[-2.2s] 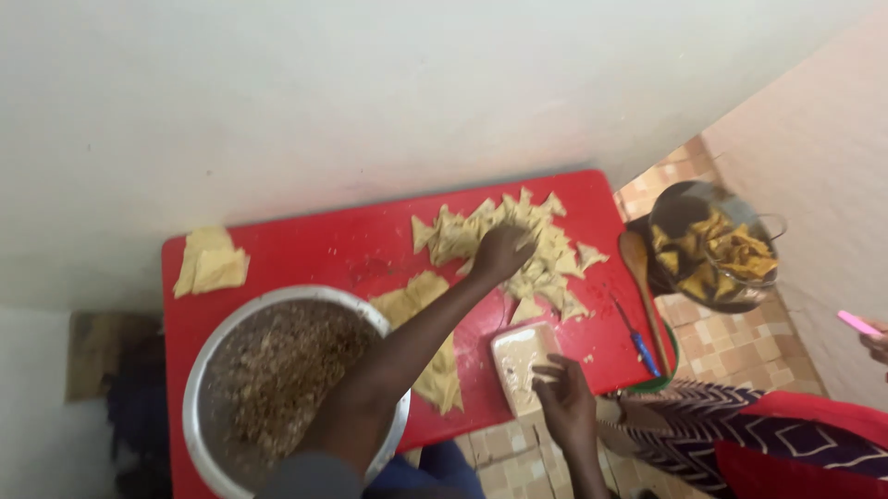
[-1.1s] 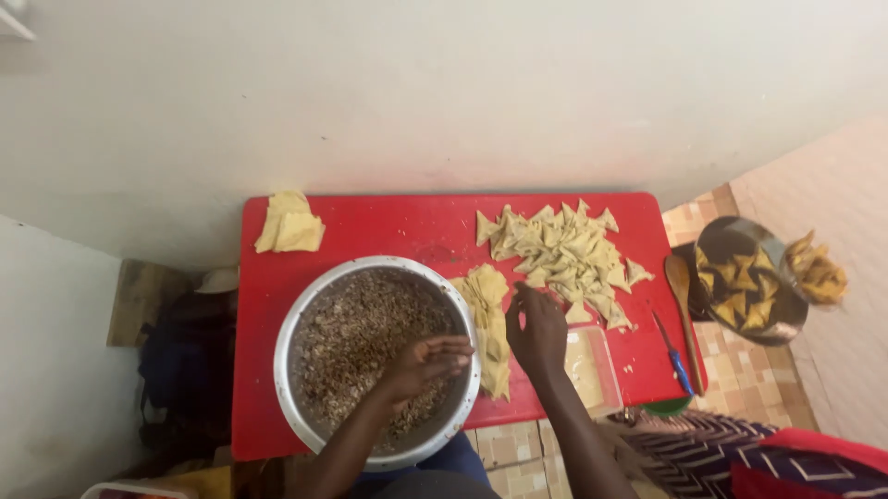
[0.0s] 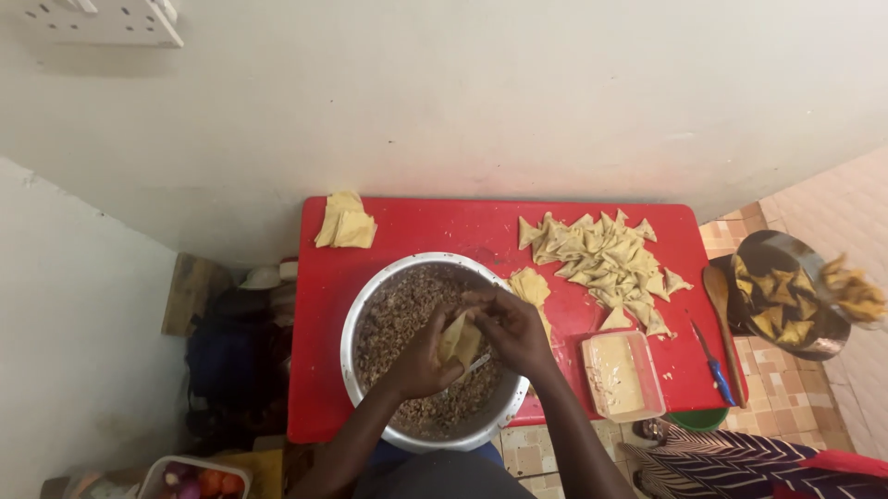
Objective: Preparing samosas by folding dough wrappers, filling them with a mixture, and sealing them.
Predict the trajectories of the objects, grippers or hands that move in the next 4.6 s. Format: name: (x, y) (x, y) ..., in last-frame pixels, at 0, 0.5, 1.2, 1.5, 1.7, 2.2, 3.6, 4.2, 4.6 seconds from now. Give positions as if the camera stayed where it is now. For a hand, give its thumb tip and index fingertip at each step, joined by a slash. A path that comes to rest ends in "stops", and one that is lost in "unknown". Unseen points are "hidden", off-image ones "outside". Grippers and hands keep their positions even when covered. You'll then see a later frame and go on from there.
metal spoon: (469, 370) (461, 388) (451, 410) (475, 337) (464, 316) (467, 312) (444, 389) stops
samosa dough wrapper: (459, 338) (384, 332) (382, 331) (403, 331) (426, 330) (423, 331) (441, 326) (498, 340) (523, 321)
left hand: (465, 362)/(469, 313) (415, 386)/(413, 332) (393, 364)/(383, 301) (408, 364)/(398, 309) (441, 356)/(435, 300) (437, 356)/(427, 304) (458, 352)/(466, 325) (495, 305)/(514, 284) (530, 321)/(529, 310)
right hand: (468, 313)/(467, 299) (461, 376)/(466, 373) (471, 396)/(469, 395) (510, 347)/(495, 346) (490, 337)/(479, 336) (485, 338)/(477, 343) (452, 334)/(466, 298) (505, 347)/(508, 319) (616, 381)/(608, 355)

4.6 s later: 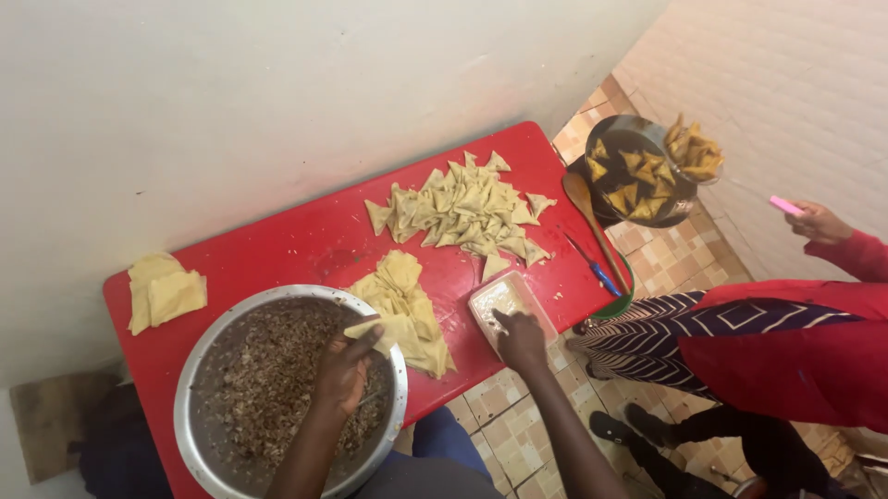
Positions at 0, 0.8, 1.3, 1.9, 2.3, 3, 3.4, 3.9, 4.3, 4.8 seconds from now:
samosa dough wrapper: (375, 333) (408, 350) (347, 389) (370, 338) hidden hidden hidden hidden hidden hidden
samosa dough wrapper: hidden hidden hidden hidden hidden hidden hidden (361, 360) (312, 382) (258, 426)
left hand: (380, 330)/(378, 317) (409, 361)/(407, 328) (351, 384)/(354, 360) (376, 331)/(367, 312) (481, 243)/(464, 248) (393, 261)/(387, 243) (358, 354)/(364, 342) (362, 383)/(354, 328) (309, 392)/(289, 366) outside/(254, 389)
right hand: (505, 333)/(493, 310) (505, 330)/(502, 310) (357, 414)/(358, 391) (380, 360)/(400, 317) (512, 324)/(517, 303) (411, 352)/(405, 342) (424, 297)/(418, 286) (376, 341)/(379, 311) (317, 373)/(316, 344) (305, 367)/(301, 358)

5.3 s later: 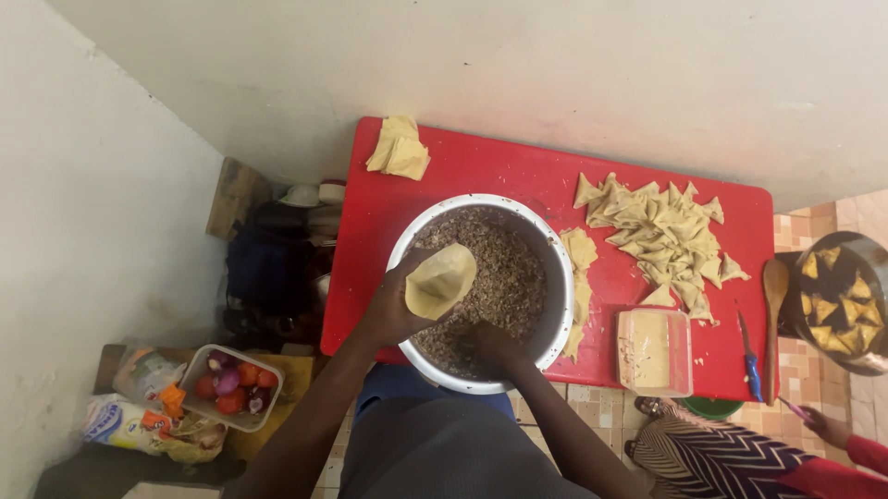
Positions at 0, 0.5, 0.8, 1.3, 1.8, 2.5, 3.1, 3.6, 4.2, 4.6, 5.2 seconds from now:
metal spoon: (497, 318) (515, 296) (532, 270) hidden hidden hidden (504, 321) stops
samosa dough wrapper: (440, 281) (459, 288) (479, 294) (498, 325) (488, 298) (499, 310) (552, 293) (593, 284) (609, 310) (607, 303) (745, 267)
left hand: (441, 309)/(433, 262) (463, 312)/(461, 258) (477, 324)/(485, 271) (505, 357)/(501, 298) (509, 326)/(507, 302) (517, 342)/(537, 313) (552, 289)/(551, 279) (600, 291)/(604, 284) (609, 323)/(615, 291) (613, 302)/(610, 280) (744, 273)/(754, 271)
right hand: (473, 352)/(475, 340) (536, 315)/(538, 320) (543, 306)/(541, 312) (515, 297)/(522, 274) (526, 333)/(512, 284) (526, 327)/(511, 304) (644, 368)/(640, 338) (668, 384)/(650, 374) (611, 346)/(624, 307) (606, 320)/(635, 300) (722, 383)/(734, 379)

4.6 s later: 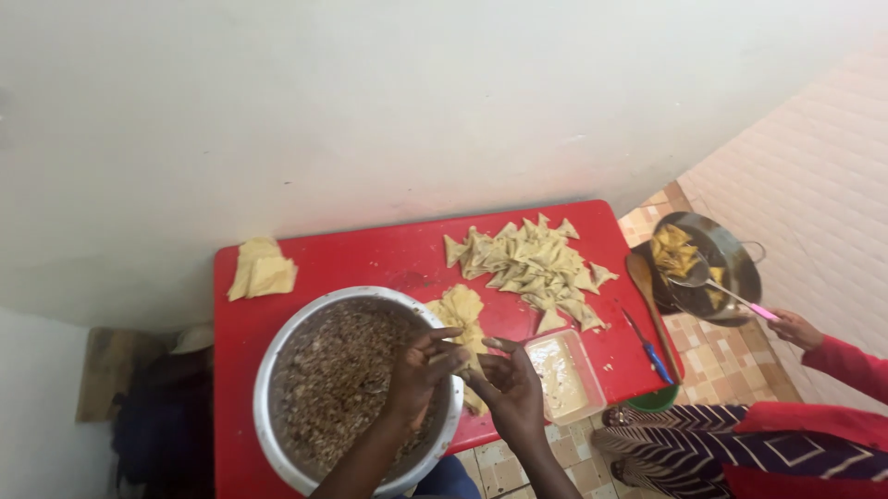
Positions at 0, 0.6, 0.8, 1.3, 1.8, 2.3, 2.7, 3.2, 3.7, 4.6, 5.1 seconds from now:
samosa dough wrapper: (462, 356) (593, 272) hidden hidden hidden hidden hidden hidden hidden hidden hidden
samosa dough wrapper: hidden hidden hidden hidden hidden hidden (441, 365) (413, 359) (380, 357) (347, 388) (307, 396)
left hand: (465, 354)/(460, 333) (595, 278)/(602, 273) (559, 279)/(568, 253) (443, 327)/(445, 323) (383, 362)/(388, 355) (445, 390)/(448, 364) (434, 384)/(429, 319) (395, 375)/(385, 352) (375, 369)/(362, 344) (374, 419)/(361, 359) (315, 427)/(304, 378)
right hand: (464, 374)/(486, 344) (613, 384)/(622, 376) (597, 384)/(603, 373) (498, 362)/(498, 353) (456, 386)/(455, 372) (488, 317)/(480, 299) (455, 353)/(457, 328) (425, 348)/(429, 325) (388, 354)/(394, 341) (340, 348)/(339, 332) (395, 394)/(403, 400)

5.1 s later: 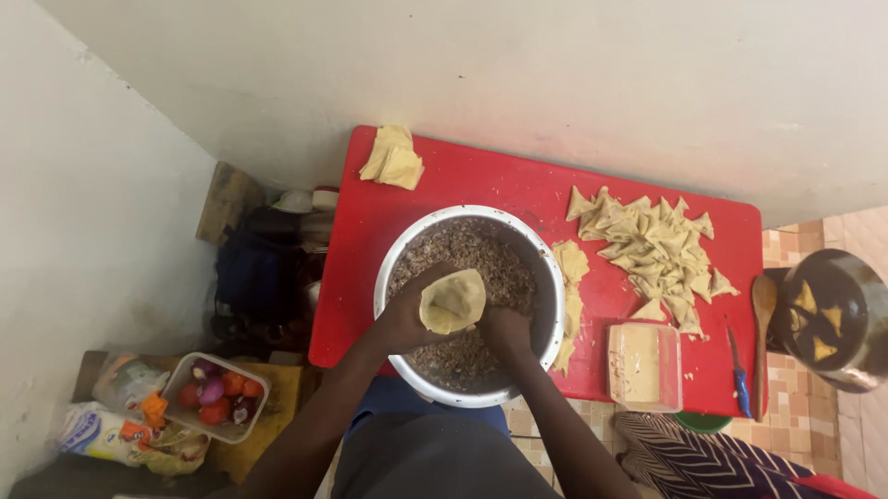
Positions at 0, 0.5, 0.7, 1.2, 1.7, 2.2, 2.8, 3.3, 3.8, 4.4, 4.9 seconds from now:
metal spoon: hidden hidden (448, 363) (486, 294) hidden hidden (462, 293) stops
samosa dough wrapper: (452, 301) (423, 291) (410, 288) (441, 289) (477, 317) (483, 293) (487, 317) (538, 323) (560, 291) (605, 347) (590, 318)
left hand: (452, 331)/(454, 283) (433, 318)/(426, 260) (424, 312)/(416, 262) (453, 315)/(447, 261) (494, 349)/(498, 292) (502, 324)/(502, 294) (504, 356)/(521, 329) (547, 317)/(547, 308) (572, 295)/(569, 281) (603, 351)/(612, 321) (588, 318)/(587, 298)
right hand: (485, 323)/(490, 331) (458, 361)/(456, 343) (448, 369)/(450, 357) (511, 324)/(514, 307) (500, 296)/(507, 277) (513, 329)/(503, 266) (508, 328)/(497, 304) (573, 327)/(581, 316) (629, 395)/(621, 383) (665, 372)/(675, 350) (585, 335)/(611, 320)

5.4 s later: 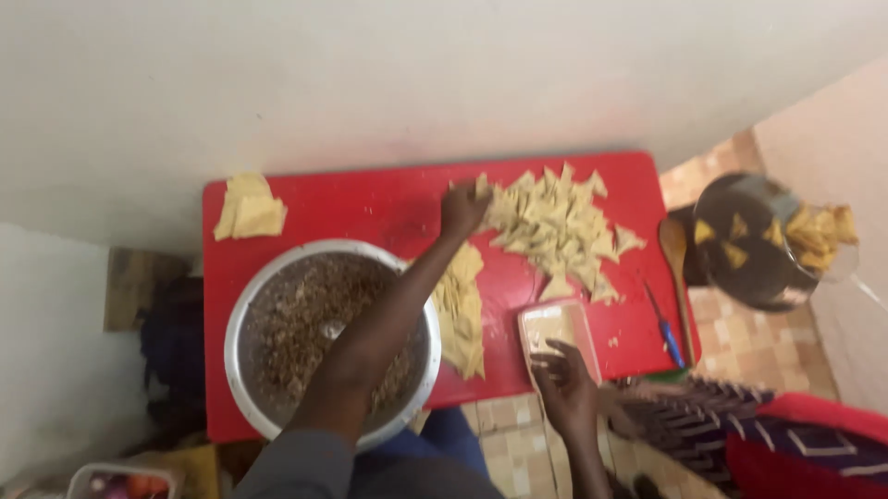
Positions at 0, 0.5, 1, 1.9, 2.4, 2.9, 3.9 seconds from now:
metal spoon: (333, 330) (333, 330) (333, 330) (333, 330) (338, 341) (342, 352) (294, 363)
samosa dough wrapper: (480, 189) (451, 209) stops
samosa dough wrapper: hidden hidden hidden (339, 357) (298, 377) (212, 378) (296, 361)
left hand: (492, 190)/(479, 199) (472, 246)/(464, 225) (421, 356)/(426, 340) (341, 359)/(322, 327) (314, 421)/(297, 351) (232, 408)/(223, 341) (304, 395)/(294, 323)
right hand: (536, 366)/(549, 343) (440, 354)/(436, 333) (476, 311)/(475, 298) (344, 364)/(353, 338) (319, 328)/(330, 330) (360, 347)/(358, 343) (322, 382)/(322, 380)

